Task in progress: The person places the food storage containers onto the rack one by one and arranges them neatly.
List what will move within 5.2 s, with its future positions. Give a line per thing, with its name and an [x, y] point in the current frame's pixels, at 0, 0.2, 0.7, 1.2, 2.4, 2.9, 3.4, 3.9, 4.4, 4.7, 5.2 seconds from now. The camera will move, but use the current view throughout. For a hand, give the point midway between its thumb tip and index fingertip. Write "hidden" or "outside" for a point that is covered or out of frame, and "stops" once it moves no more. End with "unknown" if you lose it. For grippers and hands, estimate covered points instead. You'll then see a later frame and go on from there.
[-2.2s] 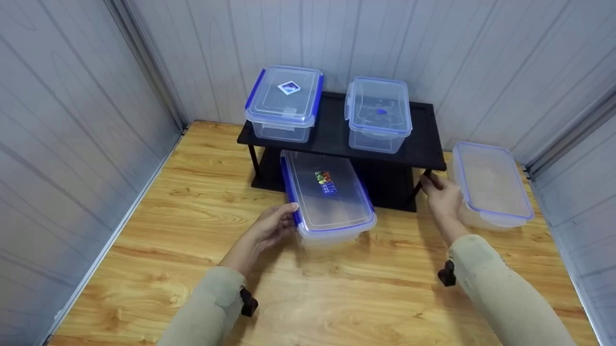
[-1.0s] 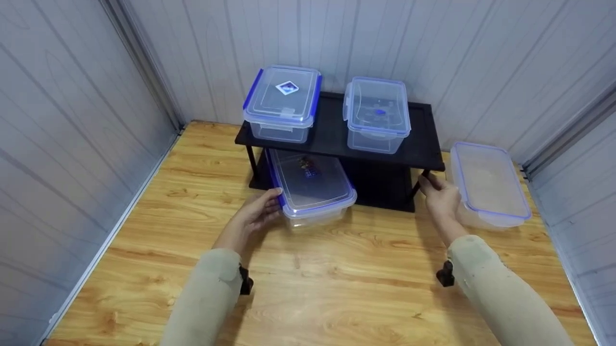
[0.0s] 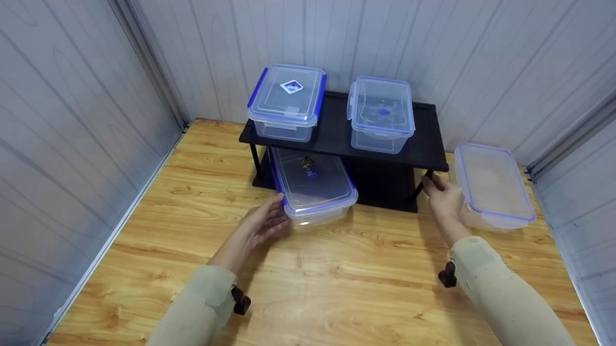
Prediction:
clear container with dark blue clips and colorful label: [313, 182] [313, 182] [310, 179] [308, 173] [305, 170] stops
left hand: [281, 198] [284, 201] [281, 196] [273, 185] [274, 183] [273, 178] [269, 175] [256, 168] [251, 152] [250, 148] [253, 143]
right hand: [423, 173] [423, 173] [422, 173] [423, 173] [422, 173] [422, 174] [422, 174] [423, 174] [431, 176] [444, 179] [476, 192]

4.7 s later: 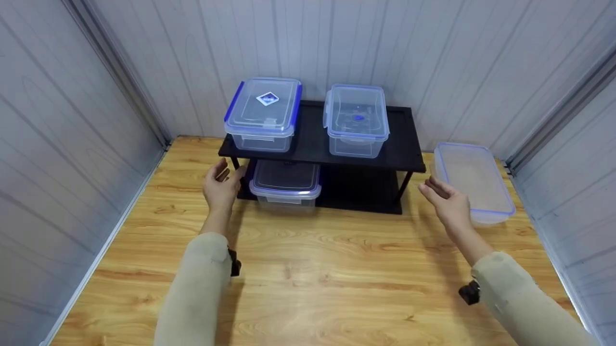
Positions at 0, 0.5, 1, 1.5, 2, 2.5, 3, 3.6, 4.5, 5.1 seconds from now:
long clear container with light blue rim: [472, 184] [472, 184] [472, 184] [472, 184] [472, 184] [472, 184] [471, 182] [471, 181] [472, 202] [466, 218]
right hand: [423, 179] [454, 189] [478, 209] [482, 222] [486, 217] [488, 205] [481, 205] [482, 201] [489, 229] unknown

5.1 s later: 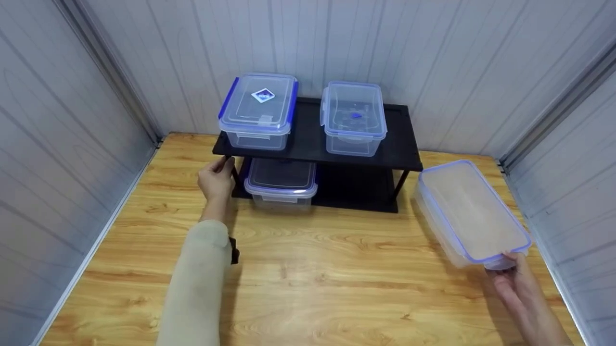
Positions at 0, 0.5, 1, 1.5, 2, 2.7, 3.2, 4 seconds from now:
long clear container with light blue rim: [462, 216] [458, 231] [428, 241] [397, 227] [378, 214] [368, 199] [366, 188] [356, 178]

